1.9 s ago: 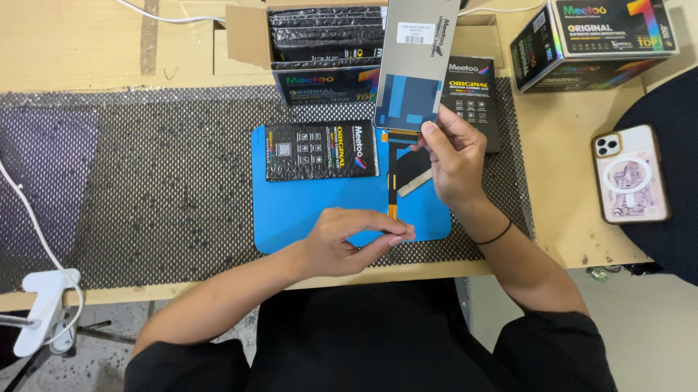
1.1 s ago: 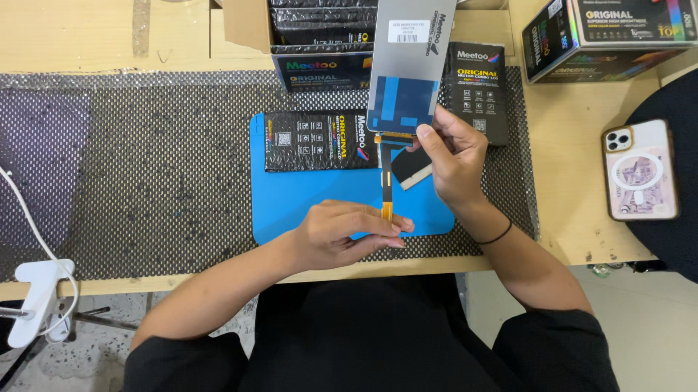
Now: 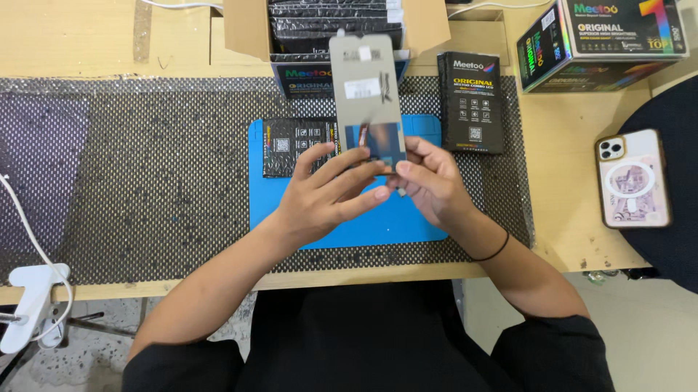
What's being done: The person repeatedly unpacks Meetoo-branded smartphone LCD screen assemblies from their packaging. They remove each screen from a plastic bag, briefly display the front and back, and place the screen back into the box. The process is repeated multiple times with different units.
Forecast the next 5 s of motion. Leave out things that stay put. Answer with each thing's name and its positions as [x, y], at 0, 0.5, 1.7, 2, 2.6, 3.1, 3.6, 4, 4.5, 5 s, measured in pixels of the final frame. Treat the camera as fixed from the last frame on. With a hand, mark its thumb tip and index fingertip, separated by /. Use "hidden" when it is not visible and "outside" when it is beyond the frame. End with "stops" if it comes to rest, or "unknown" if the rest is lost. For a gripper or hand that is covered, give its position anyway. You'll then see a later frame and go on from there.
phone LCD screen assembly: [368, 103] [362, 160] [372, 149] [358, 114] [406, 142] [349, 93] [327, 82] [348, 92] [364, 104] [365, 105]
left hand: [375, 175]/[397, 191] [380, 205]/[372, 197] [327, 161]/[340, 153] [302, 136]/[308, 135] [394, 199]/[392, 167] [363, 164]/[347, 139] [359, 163]/[325, 122] [362, 177]/[330, 131] [366, 186]/[341, 144] [366, 186]/[343, 146]
right hand: [402, 166]/[387, 145] [399, 202]/[365, 188] [387, 193]/[382, 158] [424, 124]/[421, 116] [464, 95]/[459, 90] [392, 211]/[390, 208] [492, 152]/[482, 153] [500, 149]/[497, 149] [498, 145]/[490, 144] [493, 144]/[486, 144]

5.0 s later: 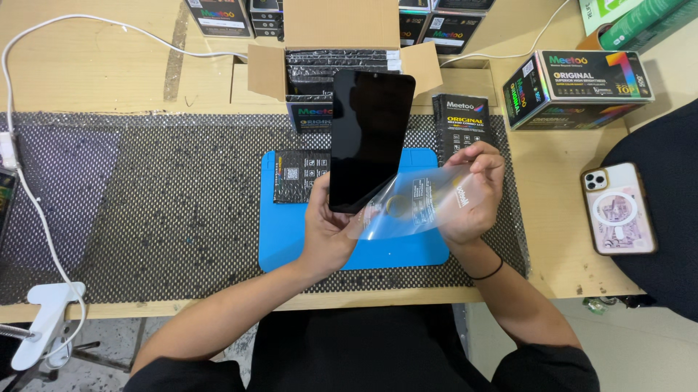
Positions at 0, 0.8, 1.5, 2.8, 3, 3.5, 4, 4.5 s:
phone LCD screen assembly: [368, 139] [371, 140] [367, 137] [351, 116] [347, 112] [343, 107] [339, 116] [383, 141]
left hand: [368, 211]/[348, 175] [370, 215]/[349, 177] [369, 210]/[347, 171] [356, 211]/[329, 151] [331, 218]/[322, 151] [317, 184]/[317, 149] [314, 163]/[346, 169] [350, 205]/[354, 171]
right hand: [481, 174]/[475, 174] [477, 176]/[473, 175] [477, 176]/[471, 174] [290, 330]/[280, 326] [272, 330]/[257, 317] [313, 336]/[298, 332] [319, 348]/[299, 333] [438, 112]/[433, 108]

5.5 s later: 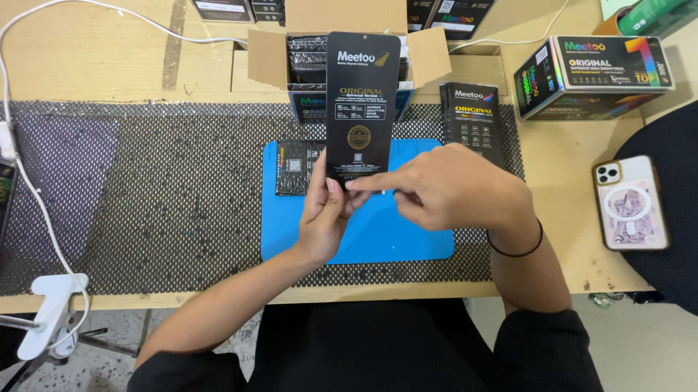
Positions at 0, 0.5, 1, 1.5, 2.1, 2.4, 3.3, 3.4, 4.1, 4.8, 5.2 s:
phone LCD screen assembly: [361, 111] [382, 124] [375, 119] [407, 104] [402, 159] [386, 175] [374, 201] [374, 203] [366, 205] stops
black Meetoo bubble bag: [301, 167] [301, 167] [301, 167] [301, 167] [345, 186] [361, 204] [367, 212] stops
black squeegee with pale edge: [422, 190] [422, 190] [422, 190] [422, 190] [422, 190] [422, 190] [418, 190] [414, 190] [385, 230] [380, 249] [379, 248]
left hand: [334, 182]/[333, 146] [349, 191]/[353, 151] [347, 190]/[351, 150] [333, 152]/[341, 134] [331, 183]/[321, 165] [347, 197]/[348, 183] [361, 191]/[354, 168] [371, 167]/[371, 154] [383, 157]/[383, 154] [386, 160]/[383, 152] [395, 160]/[390, 152]
right hand: [402, 194]/[348, 189] [443, 95]/[413, 51] [401, 109]/[397, 54] [427, 96]/[450, 32] [420, 148]/[422, 128] [402, 163]/[402, 139] [417, 199]/[413, 170] [422, 201]/[415, 170] [404, 242]/[389, 239] [386, 276]/[371, 256] [392, 271]/[371, 254]

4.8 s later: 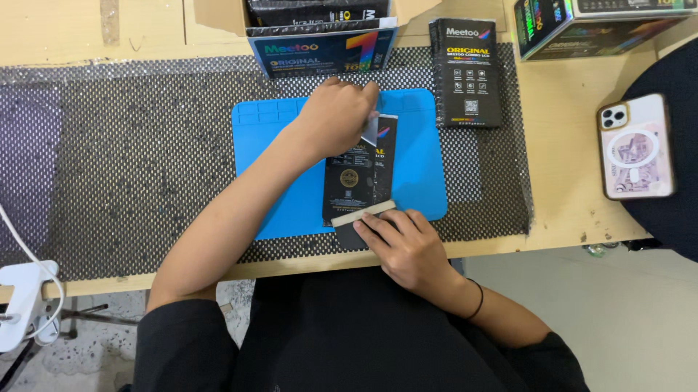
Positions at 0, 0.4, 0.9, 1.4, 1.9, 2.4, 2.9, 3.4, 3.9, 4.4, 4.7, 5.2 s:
phone LCD screen assembly: [351, 171] [352, 168] [373, 167] [362, 167] [360, 166] [358, 166] [350, 169] [351, 166] [354, 162] [354, 164] [355, 162] [322, 143]
black squeegee with pale edge: [360, 223] [358, 222] [354, 224] [348, 220] [342, 220] [336, 200] [339, 131] [349, 105] [342, 212] [362, 207] [405, 162] [403, 164]
left hand: [369, 116]/[366, 107] [379, 115]/[374, 107] [387, 111]/[383, 106] [378, 107]/[376, 101] [381, 105]/[376, 99] [388, 96]/[377, 93] [365, 81]/[363, 88] [337, 73]/[340, 82] [340, 135]/[340, 118] [341, 134]/[342, 118] [353, 128]/[325, 109] [320, 111]/[319, 103]
right hand: [374, 244]/[357, 224] [380, 239]/[358, 222] [383, 237]/[359, 224] [375, 234]/[354, 224] [377, 237]/[355, 221] [373, 202]/[352, 193] [366, 135]/[354, 131] [388, 101]/[374, 80] [345, 215]/[341, 193] [365, 213]/[356, 203] [392, 163]/[403, 158] [382, 131]/[392, 127]

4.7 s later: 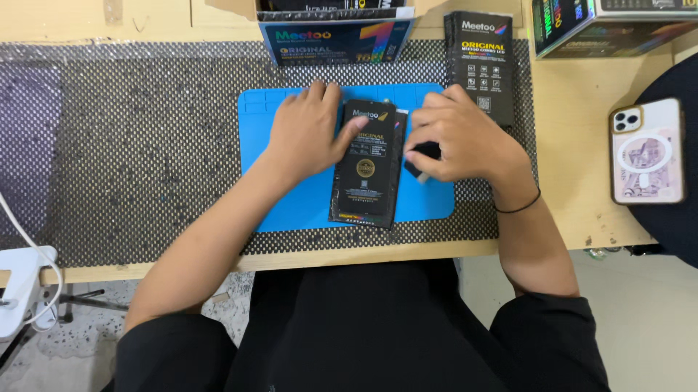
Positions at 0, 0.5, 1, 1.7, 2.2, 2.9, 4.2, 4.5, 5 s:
phone LCD screen assembly: [366, 158] [334, 137] [317, 131] [415, 44] [402, 62] [395, 75] [394, 69] [391, 68] [487, 33]
black squeegee with pale edge: [423, 161] [420, 161] [444, 150] stops
left hand: [364, 123]/[336, 102] [331, 104]/[330, 96] [323, 86]/[348, 73] [378, 156]/[381, 138] [373, 154]/[392, 163] [383, 167]/[393, 161] [376, 164]/[387, 163] [382, 164]/[387, 149] [403, 188]/[404, 140]
right hand: [403, 161]/[414, 155] [395, 127]/[404, 123] [350, 173]/[342, 158] [425, 112]/[431, 92] [415, 123]/[418, 96] [405, 137]/[408, 103] [405, 130]/[406, 99] [402, 130]/[406, 98] [491, 68]/[502, 29]

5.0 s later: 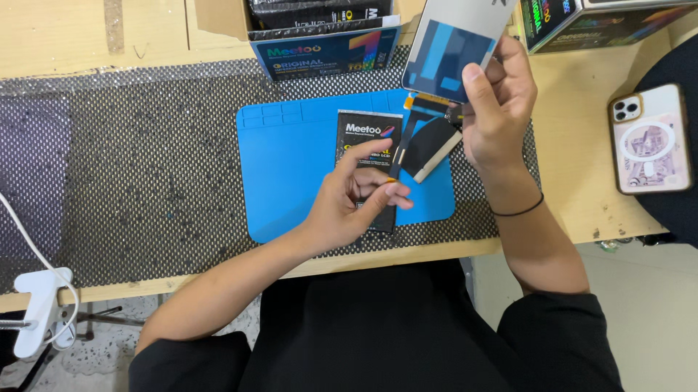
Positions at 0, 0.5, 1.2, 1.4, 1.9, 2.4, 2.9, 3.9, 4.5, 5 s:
phone LCD screen assembly: [460, 35] [438, 46] [435, 55] [448, 56] [437, 75] [442, 84] [472, 52] [405, 75] hidden hidden
black Meetoo bubble bag: [366, 166] [366, 166] [366, 166] [366, 166] [352, 169] [344, 169] [351, 153] [345, 146] [358, 128] outside
left hand: [394, 191]/[391, 143] [404, 236]/[407, 218] [403, 254]/[404, 227] [351, 200]/[364, 177] [348, 175]/[355, 131] [387, 178]/[354, 110] [390, 171]/[362, 113] [376, 159]/[345, 101] [342, 130]/[316, 75] [239, 3]/outside
right hand: [472, 67]/[481, 28] [452, 73]/[460, 36] [451, 79]/[454, 52] [451, 87]/[465, 47] [460, 70]/[450, 53] [457, 83]/[524, 16] [491, 63]/[569, 31] [417, 109]/[469, 48] [393, 120]/[406, 93] [418, 104]/[425, 73]

